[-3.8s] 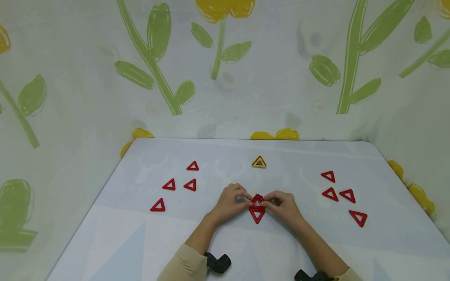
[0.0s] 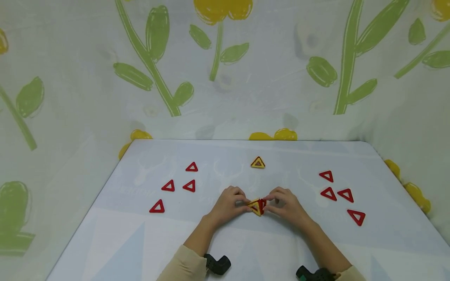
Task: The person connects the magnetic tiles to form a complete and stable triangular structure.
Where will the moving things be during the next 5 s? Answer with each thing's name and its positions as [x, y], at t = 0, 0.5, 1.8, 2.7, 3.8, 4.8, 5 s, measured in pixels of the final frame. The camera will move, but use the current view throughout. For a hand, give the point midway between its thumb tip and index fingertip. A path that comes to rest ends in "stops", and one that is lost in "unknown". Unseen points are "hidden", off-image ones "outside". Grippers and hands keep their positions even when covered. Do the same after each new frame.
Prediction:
red and yellow four-tile magnetic assembly: [257, 207] [256, 207] [258, 187] [258, 177] stops
left hand: [249, 208] [250, 208] [251, 190] [251, 179] [248, 177] [216, 177] [207, 178]
right hand: [264, 207] [262, 207] [262, 190] [262, 179] [270, 178] [302, 184] [311, 185]

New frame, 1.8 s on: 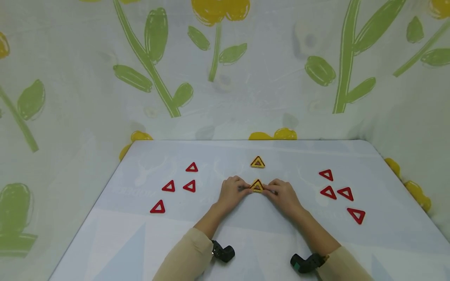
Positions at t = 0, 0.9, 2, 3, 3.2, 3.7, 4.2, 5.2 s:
red and yellow four-tile magnetic assembly: [257, 187] [258, 176] stops
red triangular magnetic tile: [190, 187] [190, 187] [190, 187] [190, 187] [190, 187] [190, 187] [193, 187] [202, 191]
red triangular magnetic tile: [328, 192] [328, 192] [328, 192] [328, 192] [328, 192] [328, 192] [327, 193] [313, 196]
left hand: [250, 190] [251, 178] [248, 177] [216, 177] [207, 178] [190, 185] [192, 188] [202, 192]
right hand: [262, 190] [262, 178] [270, 178] [302, 183] [310, 184] [329, 191] [331, 196] [315, 197]

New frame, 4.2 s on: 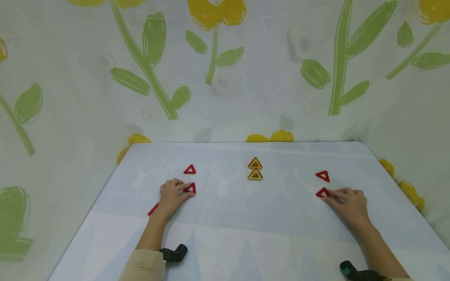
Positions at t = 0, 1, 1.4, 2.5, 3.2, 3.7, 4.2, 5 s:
red triangular magnetic tile: [191, 189] [200, 193] [201, 194] [210, 196] [216, 197] [221, 197] [228, 199] [237, 202]
red triangular magnetic tile: [323, 194] [310, 197] [305, 198] [293, 201] [286, 201] [282, 202] [278, 203] [272, 205]
left hand: [190, 190] [200, 194] [202, 195] [209, 196] [216, 197] [221, 199] [228, 200] [237, 204]
right hand: [327, 197] [312, 198] [307, 199] [295, 203] [288, 203] [284, 203] [279, 204] [272, 206]

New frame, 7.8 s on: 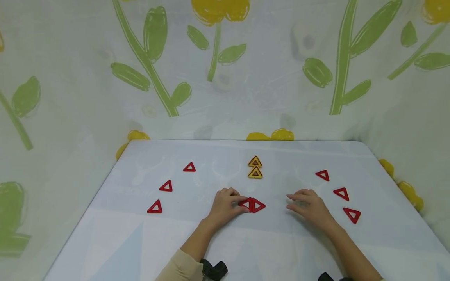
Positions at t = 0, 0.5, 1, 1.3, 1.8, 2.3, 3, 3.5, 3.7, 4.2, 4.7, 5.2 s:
red triangular magnetic tile: [353, 215] [353, 215] [353, 215] [353, 215] [353, 214] [346, 214] [333, 210] [324, 208] [320, 207] [306, 205] [296, 204] [285, 204]
right hand: [288, 204] [315, 203] [341, 207] [351, 212] [356, 215] [349, 217] [336, 214] [327, 211] [323, 210] [310, 209] [300, 208] [288, 207]

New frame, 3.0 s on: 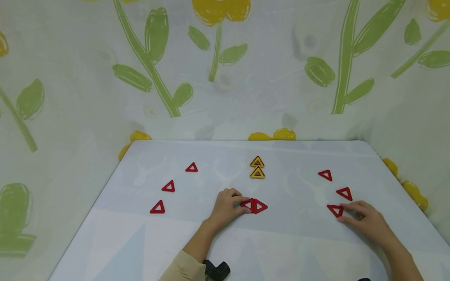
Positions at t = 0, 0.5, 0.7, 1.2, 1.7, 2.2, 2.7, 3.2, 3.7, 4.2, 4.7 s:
red triangular magnetic tile: [336, 210] [327, 208] [323, 207] [309, 206] [299, 205] [287, 204] [276, 203] [268, 204] [266, 201] stops
right hand: [339, 214] [329, 211] [326, 211] [313, 209] [302, 208] [290, 207] [278, 206] [270, 206] [268, 204] [278, 203] [299, 199]

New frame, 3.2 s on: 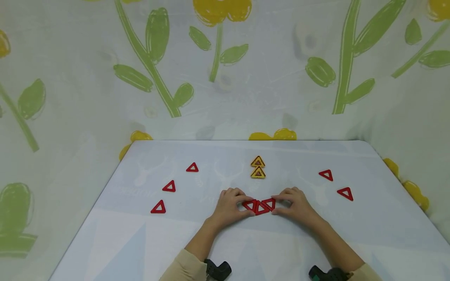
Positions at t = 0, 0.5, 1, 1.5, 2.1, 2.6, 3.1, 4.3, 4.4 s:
red triangular magnetic tile: [346, 194] [346, 194] [346, 194] [346, 194] [346, 194] [346, 192] [343, 194] [323, 201] [321, 201]
right hand: [271, 206] [269, 204] [278, 203] [300, 199] [337, 191] [348, 194] [346, 195] [323, 203] [322, 203]

